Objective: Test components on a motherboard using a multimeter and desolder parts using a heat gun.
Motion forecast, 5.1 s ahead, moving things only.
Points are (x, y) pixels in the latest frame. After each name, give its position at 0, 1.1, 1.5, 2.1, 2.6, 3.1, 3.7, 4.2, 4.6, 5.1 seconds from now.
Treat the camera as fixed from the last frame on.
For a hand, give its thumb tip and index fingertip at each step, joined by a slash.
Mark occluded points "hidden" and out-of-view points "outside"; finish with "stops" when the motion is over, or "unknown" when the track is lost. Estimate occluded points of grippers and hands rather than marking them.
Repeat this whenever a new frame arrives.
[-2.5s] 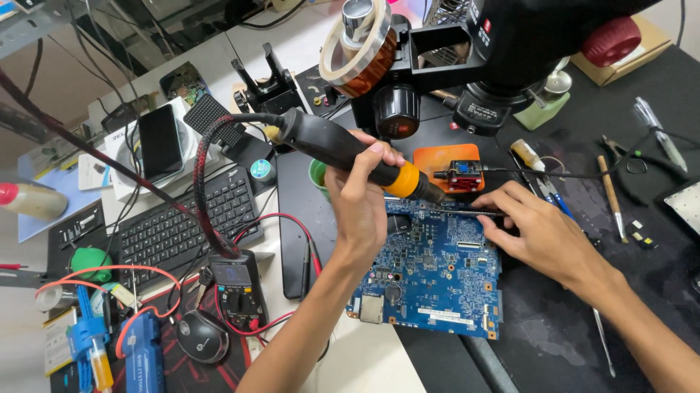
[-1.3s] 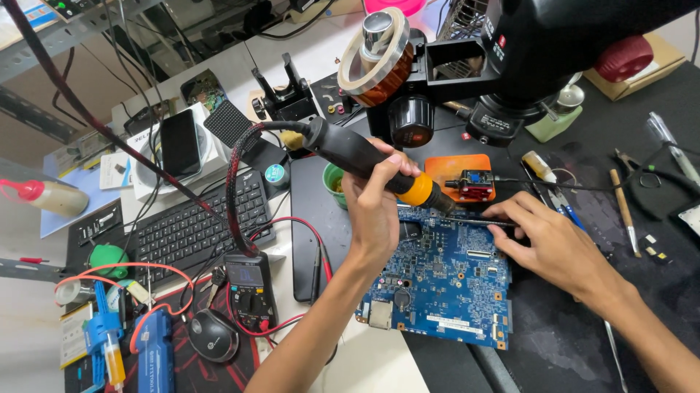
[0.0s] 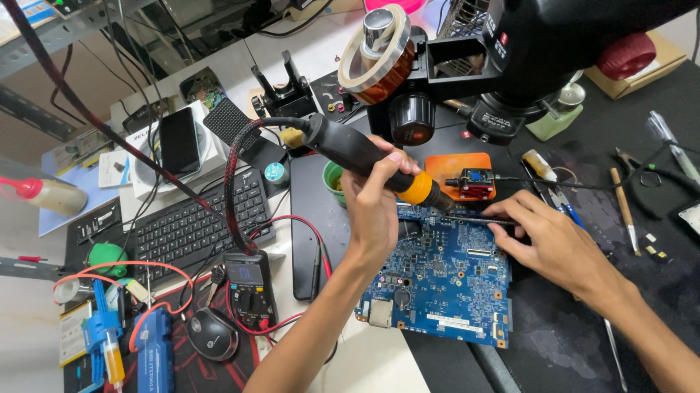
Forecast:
metal tweezers: (490, 221) (491, 220) (496, 217) (538, 217) (524, 209) (516, 199) stops
right hand: (486, 236)/(485, 213) (487, 235)/(486, 212) (496, 233)/(498, 211) (544, 215)/(520, 209) (513, 216)/(506, 202) (498, 212)/(501, 193) (501, 213)/(506, 197) stops

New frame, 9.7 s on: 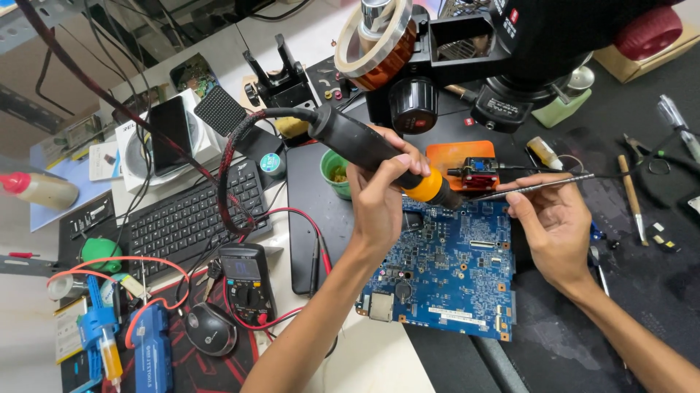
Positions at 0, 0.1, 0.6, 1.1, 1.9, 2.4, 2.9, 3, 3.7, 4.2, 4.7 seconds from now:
metal tweezers: (529, 188) (531, 187) (539, 172) (495, 161) (524, 177) (532, 200) (528, 200) (529, 201) (527, 199) (529, 199) (535, 193)
right hand: (513, 197)/(522, 180) (516, 198)/(525, 181) (534, 186)/(533, 174) (487, 180)/(490, 158) (515, 194)/(510, 171) (514, 213)/(522, 192) (517, 208)/(526, 191) (517, 208)/(525, 191) (516, 208)/(522, 192) (519, 204)/(527, 190) (524, 199)/(533, 187)

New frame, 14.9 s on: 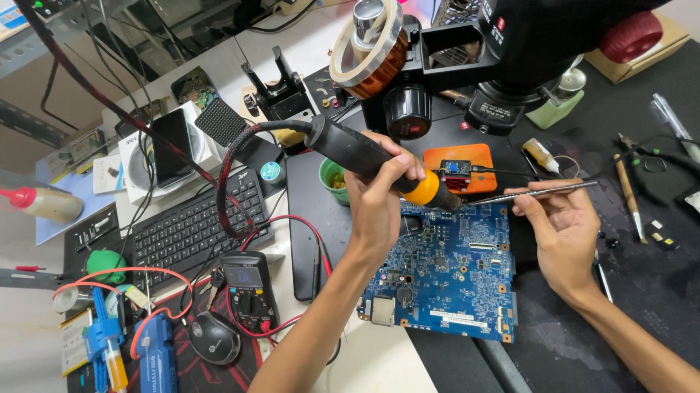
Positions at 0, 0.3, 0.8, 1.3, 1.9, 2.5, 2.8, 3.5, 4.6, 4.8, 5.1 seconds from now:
metal tweezers: (532, 193) (532, 194) (533, 193) (533, 194) (531, 195) (517, 198) (515, 199) (515, 201) (561, 170) (559, 172) (555, 175)
right hand: (523, 200)/(532, 185) (524, 200)/(533, 186) (525, 199)/(534, 185) (525, 198)/(534, 185) (521, 201)/(529, 187) (507, 206)/(514, 191) (505, 207)/(512, 192) (504, 208)/(510, 194) (549, 176)/(562, 164) (544, 179)/(555, 167) (540, 182)/(550, 170)

